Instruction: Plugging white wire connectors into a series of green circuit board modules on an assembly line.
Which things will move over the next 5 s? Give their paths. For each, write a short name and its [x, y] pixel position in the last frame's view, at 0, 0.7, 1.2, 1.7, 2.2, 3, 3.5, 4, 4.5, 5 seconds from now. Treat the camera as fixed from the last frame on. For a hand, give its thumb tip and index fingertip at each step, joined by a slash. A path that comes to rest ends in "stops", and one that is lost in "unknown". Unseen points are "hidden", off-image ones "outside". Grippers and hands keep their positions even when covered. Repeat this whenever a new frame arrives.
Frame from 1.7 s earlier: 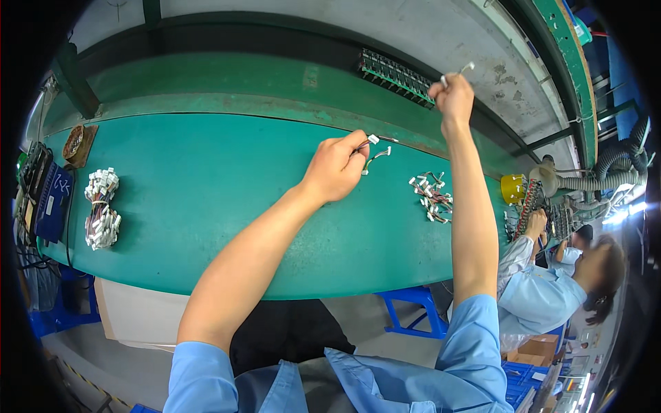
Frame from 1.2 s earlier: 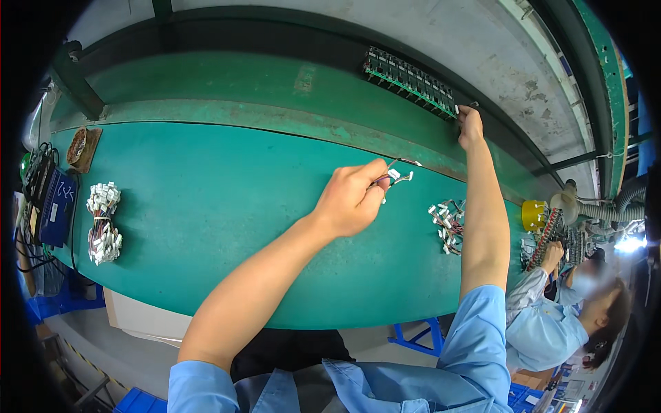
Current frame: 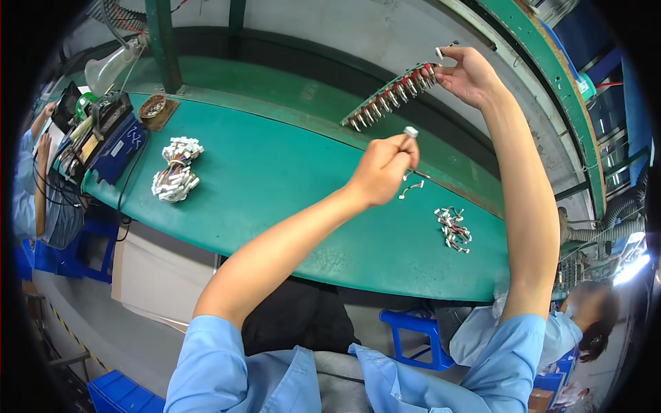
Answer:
green circuit board panel: [393, 97] [417, 188] [388, 141] [383, 165] [351, 204] [371, 227] stops
short cable with white connectors: [406, 141] [320, 196] [294, 193] [292, 217] [354, 285] [288, 226] [285, 192] [290, 194] [305, 197] [322, 194]
short cable with white connectors: [446, 49] [394, 72] [402, 61] [339, 91] [290, 121] [439, 232] [384, 211] [357, 209] stops
left hand: [399, 163]/[407, 169] [322, 214]/[343, 202] [308, 207]/[322, 182] [311, 230]/[333, 209] [370, 284]/[375, 264] [288, 223]/[298, 212] [276, 211]/[286, 218] [280, 212]/[300, 214] [315, 215]/[318, 205] [327, 218]/[324, 216]
right hand: [441, 51]/[436, 54] [399, 86]/[406, 102] [402, 57]/[400, 67] [411, 84]/[410, 94] [294, 127]/[297, 133] [437, 231]/[428, 227] [367, 227]/[367, 225] [351, 215]/[354, 216] [349, 220]/[352, 220] [348, 221]/[351, 221]

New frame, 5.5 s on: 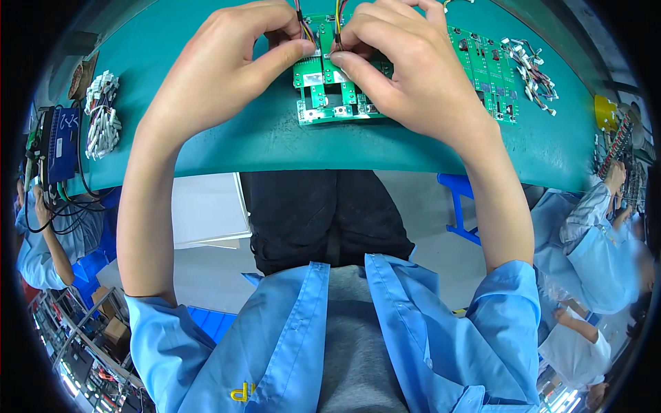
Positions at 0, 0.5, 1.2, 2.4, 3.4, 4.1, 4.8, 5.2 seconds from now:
short cable with white connectors: [301, 18] [295, 17] [285, 30] [322, 1] [322, 1] hidden hidden hidden
short cable with white connectors: hidden hidden hidden hidden outside [336, 12] outside [310, 17]
short cable with white connectors: hidden hidden hidden hidden [535, 88] [515, 108] [509, 104] [544, 111]
left hand: [312, 50]/[299, 48] [307, 52]/[294, 49] [296, 62]/[289, 58] [329, 81]/[331, 43] [410, 5]/[402, 7] [341, 30]/[340, 29] [343, 39]/[352, 37] [334, 46]/[342, 42]
right hand: [349, 55]/[354, 53] [349, 53]/[354, 52] [346, 53]/[349, 49] [544, 63]/[539, 59] [546, 104]/[534, 93] [509, 107]/[501, 92] [527, 109]/[524, 98] [539, 111]/[538, 105]

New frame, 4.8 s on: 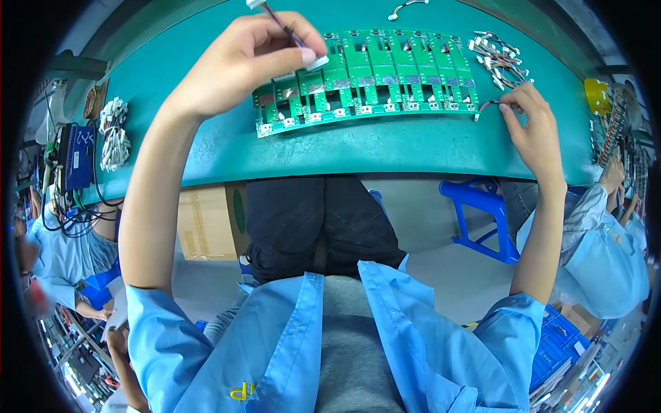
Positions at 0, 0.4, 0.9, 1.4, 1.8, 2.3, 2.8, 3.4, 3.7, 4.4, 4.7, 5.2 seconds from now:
short cable with white connectors: [286, 30] [271, 49] [310, 62] [314, 61] [318, 59] [317, 62] [315, 56] [308, 64] [313, 60] [308, 53] [306, 41] [312, 22]
short cable with white connectors: [490, 104] [521, 105] [367, 47] [348, 50] [346, 50] [346, 50] [340, 57] [342, 57] [342, 53] [330, 43] [332, 39] [299, 31]
left hand: [305, 63]/[315, 60] [294, 71]/[300, 67] [295, 68]/[299, 62] [301, 64]/[305, 58] [291, 60]/[295, 55] [301, 64]/[306, 59] [283, 72]/[290, 61] [305, 75]/[313, 66] [309, 76]/[317, 70] [307, 69]/[313, 63] [307, 55]/[311, 45] [295, 50]/[303, 2]
right hand: [508, 107]/[504, 96] [518, 106]/[516, 100] [389, 57]/[394, 54] [367, 70]/[372, 68] [364, 69]/[369, 68] [367, 71]/[372, 69] [364, 75]/[369, 74] [359, 76]/[361, 70] [348, 76]/[350, 70] [337, 70]/[340, 61] [331, 60]/[345, 38] [437, 26]/[443, 12]

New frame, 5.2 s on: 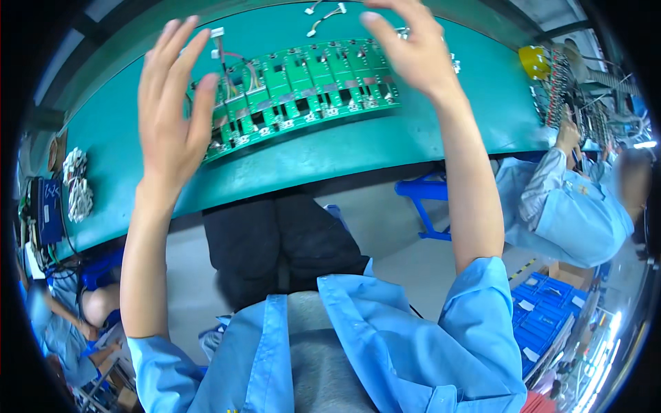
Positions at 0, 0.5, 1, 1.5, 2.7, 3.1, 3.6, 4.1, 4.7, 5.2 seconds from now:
short cable with white connectors: hidden hidden hidden hidden [260, 54] [248, 58] [235, 121] [229, 128] [278, 62] [278, 60]
short cable with white connectors: hidden hidden hidden hidden hidden [447, 58] [450, 94] [450, 62] [430, 101] [440, 105]
left hand: [219, 82]/[219, 36] [274, 125]/[281, 60] [298, 88]/[320, 24] [339, 42]/[344, 34] [268, 82]/[259, 83] [254, 80]/[250, 83] [244, 140]/[259, 128] [274, 141]/[278, 125] [258, 79]/[268, 72] [267, 85]/[269, 79]
right hand: [353, 30]/[360, 16] [404, 51]/[402, 46] [404, 35]/[401, 31] [395, 27]/[390, 19] [420, 70]/[417, 62] [451, 51]/[443, 43] [435, 76]/[416, 60] [434, 72]/[419, 73] [415, 108]/[414, 99] [419, 105]/[423, 98]

